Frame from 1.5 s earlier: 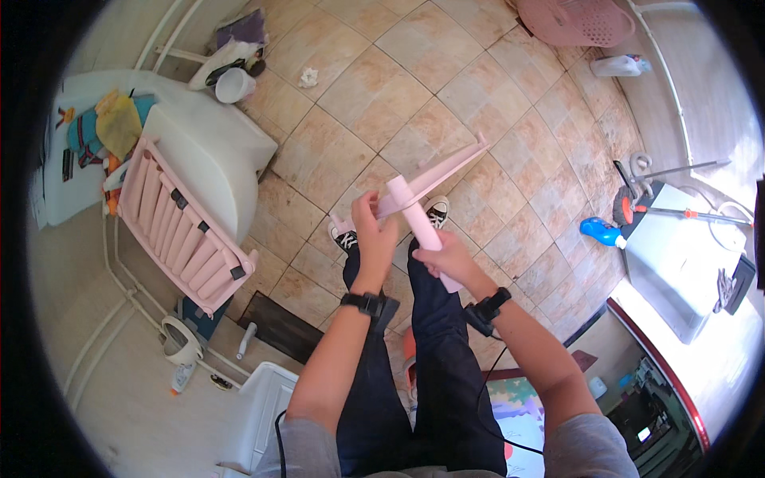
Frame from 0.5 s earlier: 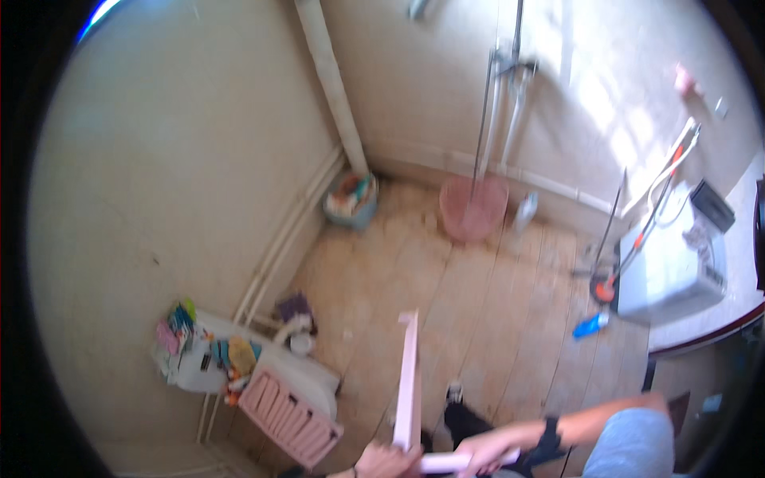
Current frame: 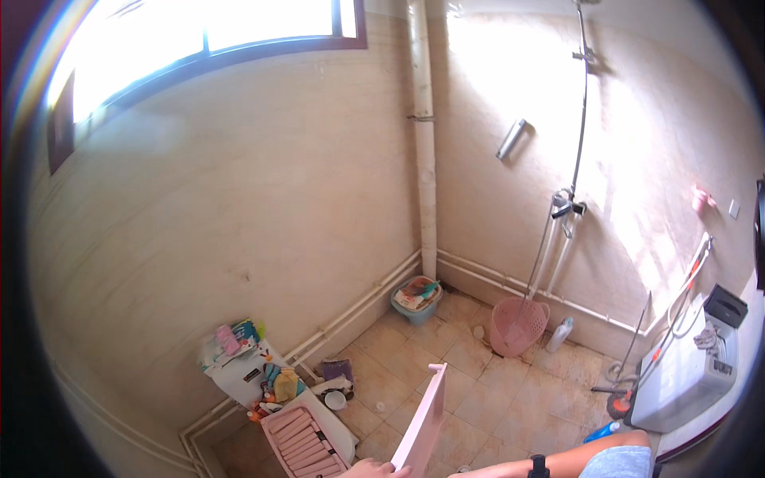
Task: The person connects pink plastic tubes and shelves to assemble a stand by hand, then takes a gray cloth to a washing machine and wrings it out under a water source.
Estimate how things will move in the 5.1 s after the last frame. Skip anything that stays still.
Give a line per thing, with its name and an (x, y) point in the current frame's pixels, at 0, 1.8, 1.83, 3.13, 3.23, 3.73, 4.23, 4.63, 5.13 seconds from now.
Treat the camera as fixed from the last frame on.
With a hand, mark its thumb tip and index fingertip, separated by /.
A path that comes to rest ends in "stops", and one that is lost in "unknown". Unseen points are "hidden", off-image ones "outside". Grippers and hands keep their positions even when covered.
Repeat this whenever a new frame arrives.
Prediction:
pink plastic tube: hidden outside outside (490, 468) (464, 465) (327, 474) (305, 465) (263, 419) (262, 421)
pink plastic shelf tray: (423, 428) (258, 462) (258, 459) outside (248, 470) outside outside outside outside
left hand: outside/(402, 472) outside outside outside outside unknown
right hand: outside outside outside outside outside (361, 477)/(367, 469) (333, 472)/(330, 467) (291, 428)/(286, 424) (289, 421)/(286, 422)

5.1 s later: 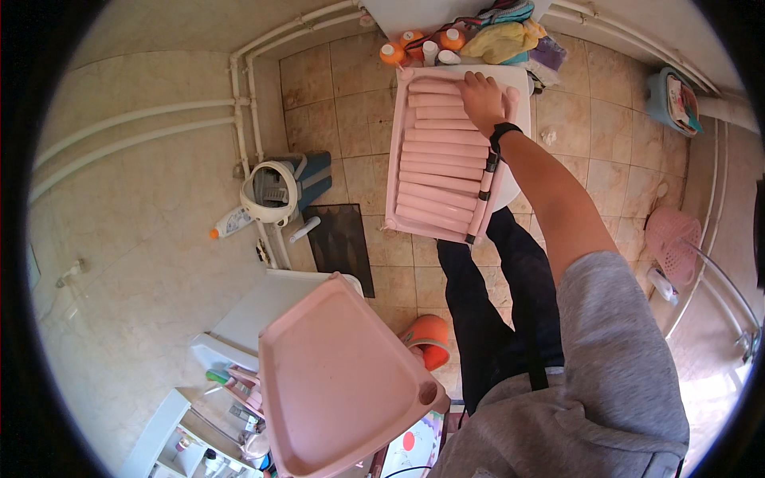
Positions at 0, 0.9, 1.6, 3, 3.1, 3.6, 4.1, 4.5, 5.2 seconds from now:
pink plastic tube: (440, 87) (462, 93) hidden hidden hidden hidden hidden hidden hidden
pink plastic shelf tray: (344, 376) (394, 286) (433, 173) (492, 140) (479, 156) (479, 183) stops
stack of pink shelf trays: (246, 387) (246, 387) (246, 387) (246, 387) (246, 387) (246, 387) (246, 387) (299, 415) (292, 420)
left hand: (290, 467)/(264, 469) (364, 400)/(318, 394) (367, 244)/(357, 243) (458, 222)/(462, 215) (449, 232)/(450, 230) (404, 331)/(400, 326) (384, 445)/(381, 439) (346, 446)/(342, 430) (332, 443)/(330, 427)
right hand: (469, 90)/(462, 86) (466, 242)/(452, 226) (478, 191)/(478, 172) (540, 154)/(549, 149) (529, 156)/(540, 147) (535, 180)/(527, 170) (237, 378)/(239, 368) (247, 385)/(246, 366) (232, 387)/(243, 377)

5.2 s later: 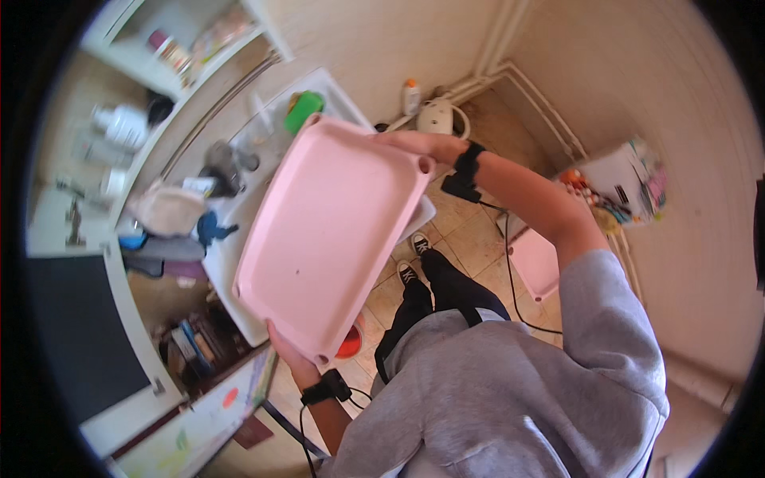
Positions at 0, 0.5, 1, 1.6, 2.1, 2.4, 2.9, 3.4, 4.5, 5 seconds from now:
stack of pink shelf trays: (330, 237) (331, 251) (418, 280) (553, 299) (567, 266) (562, 244) (562, 243) (562, 244) (562, 254) (562, 254)
left hand: (268, 318)/(281, 299) (266, 336)/(287, 318) (294, 338)/(315, 318) (446, 318)/(432, 307) (505, 289)/(495, 275) (518, 285)/(506, 276) (534, 272)/(512, 266) (521, 266)/(511, 264) (504, 403)/(504, 399) outside
right hand: (371, 136)/(362, 149) (387, 163)/(380, 180) (509, 222)/(495, 218) (617, 290)/(602, 281) (614, 257)/(607, 251) (605, 219)/(601, 216) (595, 214)/(589, 208) (607, 222)/(603, 217) (534, 294)/(528, 292) (486, 374)/(485, 373)

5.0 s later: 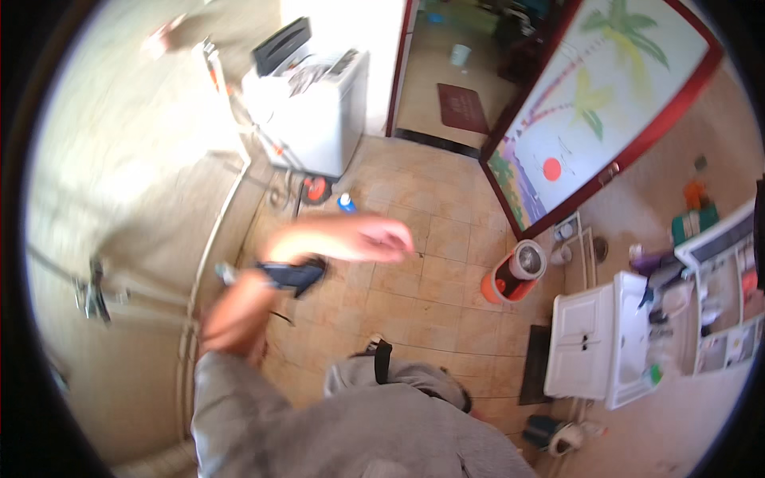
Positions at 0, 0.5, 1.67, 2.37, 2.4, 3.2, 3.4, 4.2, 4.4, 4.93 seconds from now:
gray cloth: (304, 76) (304, 76) (304, 76) (304, 72) (304, 73) (321, 93) (330, 121) (336, 248) (302, 274) (302, 355)
left hand: (385, 257)/(394, 248) (75, 134)/(70, 134) (332, 136)/(326, 138) (314, 81)/(300, 74) (312, 82)/(300, 74) (325, 90)/(313, 94) (331, 122)/(320, 127) (342, 233)/(324, 256) (309, 262)/(295, 287) (308, 343)/(296, 368)
right hand: (478, 381)/(475, 380) (487, 285)/(483, 283) (472, 186)/(476, 191) (317, 73)/(315, 60) (315, 75)/(311, 61) (328, 84)/(308, 95) (333, 116)/(313, 128) (336, 239)/(312, 258) (263, 266)/(260, 292) (115, 312)/(121, 315)

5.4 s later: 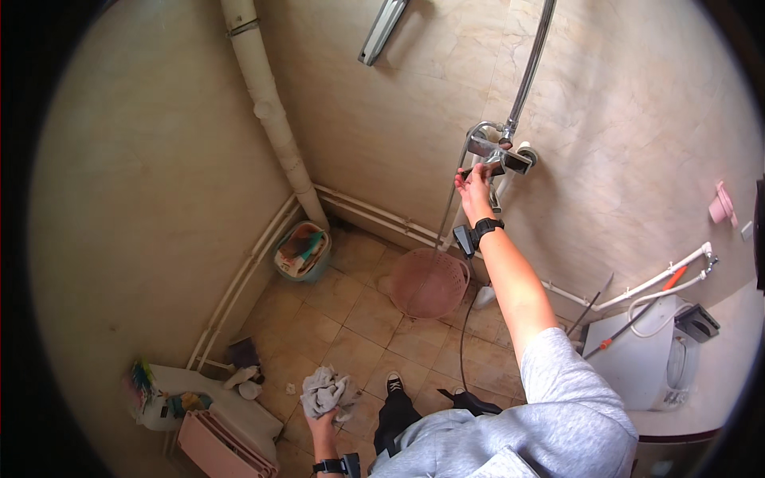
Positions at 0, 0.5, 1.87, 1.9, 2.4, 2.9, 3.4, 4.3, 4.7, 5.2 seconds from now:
gray cloth: (326, 392) (322, 379) (316, 391) (317, 392) (338, 402) (345, 406) (319, 390) (427, 346) (427, 340) (424, 337)
left hand: (336, 406)/(316, 383) (327, 391)/(314, 368) (318, 400)/(308, 382) (318, 401)/(309, 382) (337, 414)/(336, 393) (345, 423)/(348, 397) (312, 399)/(322, 376) (432, 341)/(432, 340) (430, 333)/(429, 330) (429, 331)/(425, 327)
right hand: (477, 158)/(473, 162) (483, 159)/(478, 164) (484, 331)/(481, 336) (483, 350)/(480, 355) outside outside outside (437, 343)/(431, 339) (432, 335)/(428, 333) (430, 334)/(430, 332)

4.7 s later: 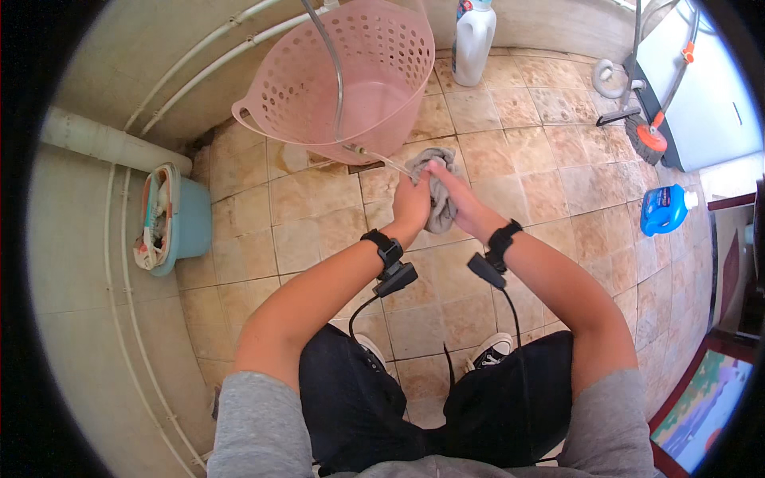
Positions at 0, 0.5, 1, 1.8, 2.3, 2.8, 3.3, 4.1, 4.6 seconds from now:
gray cloth: (435, 188) (427, 191) (436, 192) (436, 176) (410, 171) (420, 175) (435, 192) (430, 180) (415, 177)
left hand: (428, 162)/(421, 164) (422, 163)/(411, 168) (438, 147)/(422, 154) (425, 156)/(410, 167) (383, 138)/(396, 145) (423, 145)/(411, 144) (434, 148)/(442, 153) (416, 147)/(416, 151) (398, 144)/(395, 149)
right hand: (433, 161)/(423, 167) (428, 166)/(426, 165) (432, 158)/(428, 158) (445, 143)/(441, 142) (399, 161)/(395, 154) (415, 182)/(412, 166) (433, 192)/(422, 193) (421, 154)/(421, 163) (410, 147)/(416, 158)

